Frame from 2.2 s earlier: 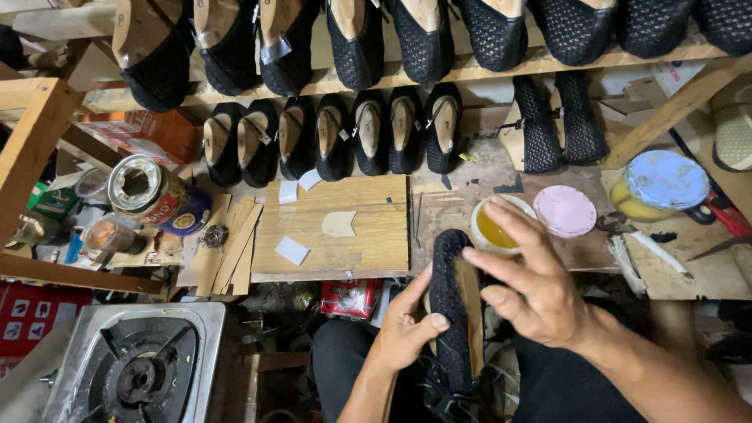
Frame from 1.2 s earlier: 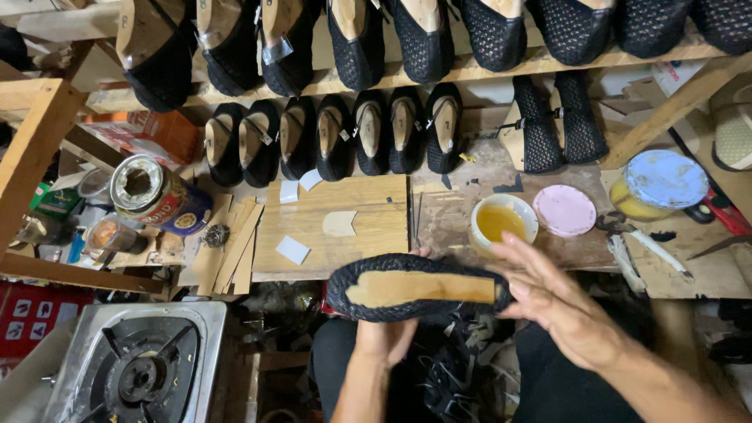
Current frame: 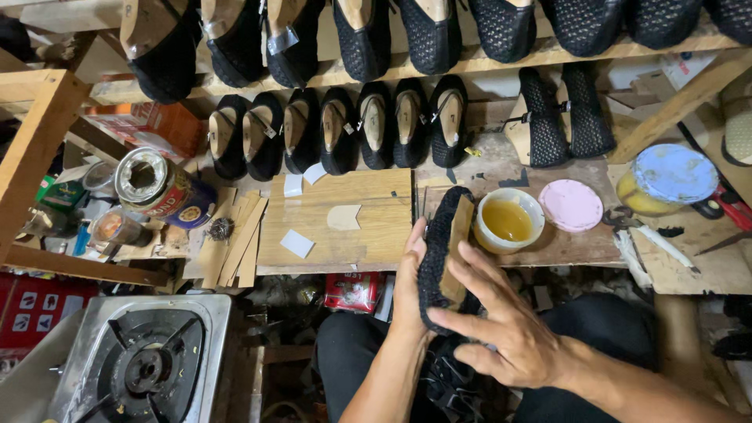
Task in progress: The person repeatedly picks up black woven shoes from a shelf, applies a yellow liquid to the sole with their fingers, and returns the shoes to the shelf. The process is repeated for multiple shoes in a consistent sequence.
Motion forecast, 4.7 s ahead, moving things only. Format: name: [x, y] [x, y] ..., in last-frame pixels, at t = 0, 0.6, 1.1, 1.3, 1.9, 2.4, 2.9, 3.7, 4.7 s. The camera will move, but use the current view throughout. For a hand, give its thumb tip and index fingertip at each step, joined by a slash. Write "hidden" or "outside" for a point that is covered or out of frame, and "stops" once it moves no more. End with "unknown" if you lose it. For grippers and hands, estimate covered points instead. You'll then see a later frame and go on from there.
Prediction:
left hand: [416, 246]/[426, 218] [410, 242]/[426, 219] [400, 239]/[420, 219] [402, 237]/[422, 217] [400, 242]/[422, 218] [413, 241]/[423, 216] [402, 244]/[411, 217] [422, 258]/[425, 217] [407, 269]/[398, 222]
right hand: [460, 345]/[434, 312] [453, 339]/[431, 312] [506, 249]/[520, 241] [504, 246]/[517, 243] [448, 340]/[427, 311] [456, 345]/[435, 319] [490, 250]/[502, 222] [467, 351]/[441, 317] [495, 253]/[510, 220]

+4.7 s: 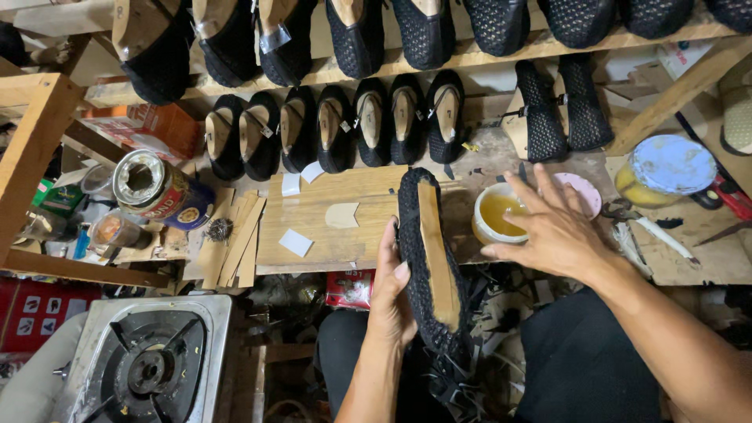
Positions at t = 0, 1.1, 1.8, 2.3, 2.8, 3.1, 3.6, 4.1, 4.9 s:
black woven shoe with tan sole: [431, 261] [456, 271] [449, 282] [434, 289] [459, 300] [455, 296] [457, 302] [439, 300] [455, 306]
left hand: [405, 267]/[396, 219] [426, 258]/[431, 222] [425, 272]/[423, 233] [403, 266]/[418, 235] [431, 278]/[443, 244] [425, 276]/[439, 241] [426, 279]/[441, 247] [410, 277]/[424, 244] [433, 286]/[440, 251]
right hand: [494, 248]/[508, 216] [467, 324]/[448, 299] [495, 257]/[495, 239] [514, 219]/[522, 230] [470, 283]/[458, 242] [468, 306]/[452, 277] [487, 260]/[475, 241] [507, 237]/[525, 237] [476, 275]/[461, 249]

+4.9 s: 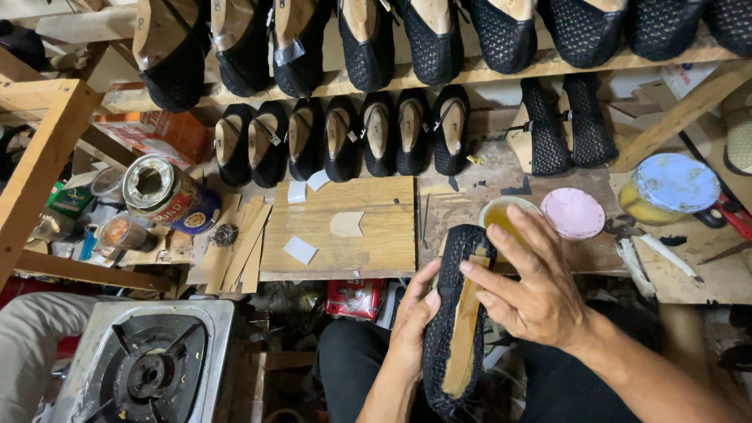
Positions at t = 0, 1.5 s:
left hand: [437, 298]/[444, 263] [415, 291]/[442, 265]
right hand: [480, 288]/[466, 262] [482, 279]/[477, 251]

